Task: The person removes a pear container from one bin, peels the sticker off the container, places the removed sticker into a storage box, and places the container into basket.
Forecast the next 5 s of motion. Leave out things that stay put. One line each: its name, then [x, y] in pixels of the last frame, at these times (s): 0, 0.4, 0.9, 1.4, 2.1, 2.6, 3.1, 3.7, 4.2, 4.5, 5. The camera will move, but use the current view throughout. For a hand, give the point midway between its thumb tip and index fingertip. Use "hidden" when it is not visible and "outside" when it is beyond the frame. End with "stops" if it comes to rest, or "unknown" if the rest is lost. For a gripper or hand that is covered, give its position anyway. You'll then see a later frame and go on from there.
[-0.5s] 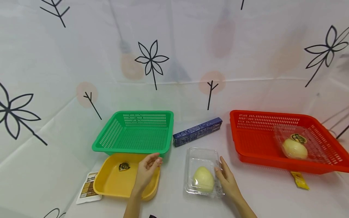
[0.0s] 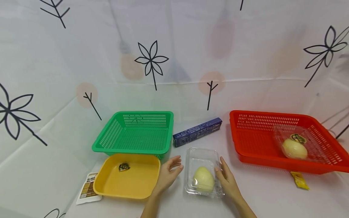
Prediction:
clear plastic container with pear: [203, 173] [203, 173] [203, 173] [203, 166] [184, 142] [165, 131] [147, 124] [131, 126] [125, 127] [126, 129] [127, 134]
left hand: [186, 162] [195, 168] [195, 171] [192, 169] [173, 149] [154, 138] [134, 132] [119, 130] [114, 130] [114, 132] [115, 133]
right hand: [223, 163] [223, 163] [224, 176] [224, 171] [205, 151] [185, 140] [165, 134] [148, 134] [141, 135] [140, 136] [140, 138]

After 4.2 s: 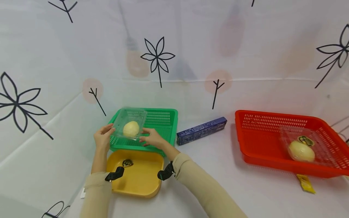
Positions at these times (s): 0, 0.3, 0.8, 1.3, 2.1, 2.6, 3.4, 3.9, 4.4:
clear plastic container with pear: [130, 124] [130, 126] [131, 131] stops
left hand: [118, 126] [118, 128] [119, 129] [121, 131] [121, 128] [129, 125] [165, 122] [191, 126] [211, 132]
right hand: [145, 133] [144, 134] [143, 136] [143, 136] [147, 137] [160, 129] [205, 130] [243, 133] [285, 134]

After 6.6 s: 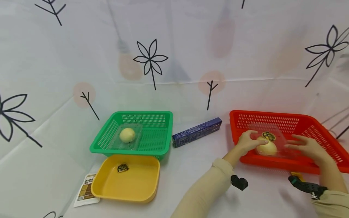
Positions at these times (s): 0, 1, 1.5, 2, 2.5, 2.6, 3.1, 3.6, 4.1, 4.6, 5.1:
clear plastic container with pear: [269, 140] [266, 133] [269, 130] [255, 132] [235, 139] [231, 141] [216, 151] [208, 163] [205, 172] stops
round black and yellow sticker: [268, 136] [268, 127] [269, 124] [255, 126] [234, 134] [231, 135] [215, 146] [207, 158] [203, 166] stops
left hand: [268, 138] [265, 134] [262, 132] [245, 134] [225, 143] [222, 145] [206, 156] [198, 167] [194, 174] [196, 164] [207, 157]
right hand: [296, 142] [296, 136] [297, 133] unknown

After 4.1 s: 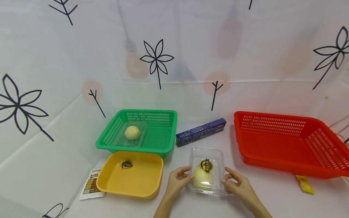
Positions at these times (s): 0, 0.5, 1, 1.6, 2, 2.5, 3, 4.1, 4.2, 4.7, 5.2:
left hand: [197, 173] [199, 164] [210, 157] [213, 160] stops
right hand: [229, 175] [230, 167] [224, 161] stops

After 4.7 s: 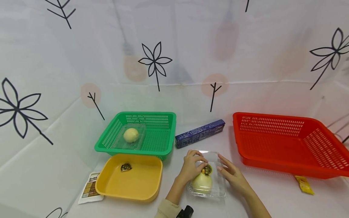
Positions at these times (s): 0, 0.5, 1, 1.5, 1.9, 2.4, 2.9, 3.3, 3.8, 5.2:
left hand: [213, 164] [212, 162] [211, 162] [212, 163] [212, 163] [210, 163] [209, 164] [209, 164] [208, 163] [206, 162]

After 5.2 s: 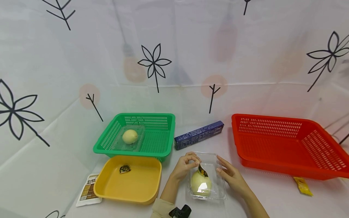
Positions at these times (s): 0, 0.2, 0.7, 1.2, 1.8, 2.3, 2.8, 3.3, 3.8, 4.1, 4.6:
round black and yellow sticker: [203, 171] [203, 171] [202, 170] [201, 171] [200, 170] [200, 169] [199, 169] [198, 167] [197, 167] [197, 165] [195, 162]
left hand: [205, 163] [205, 163] [204, 163] [203, 163] [203, 162] [203, 162] [202, 162] [201, 161] [200, 162] [200, 161] [196, 158]

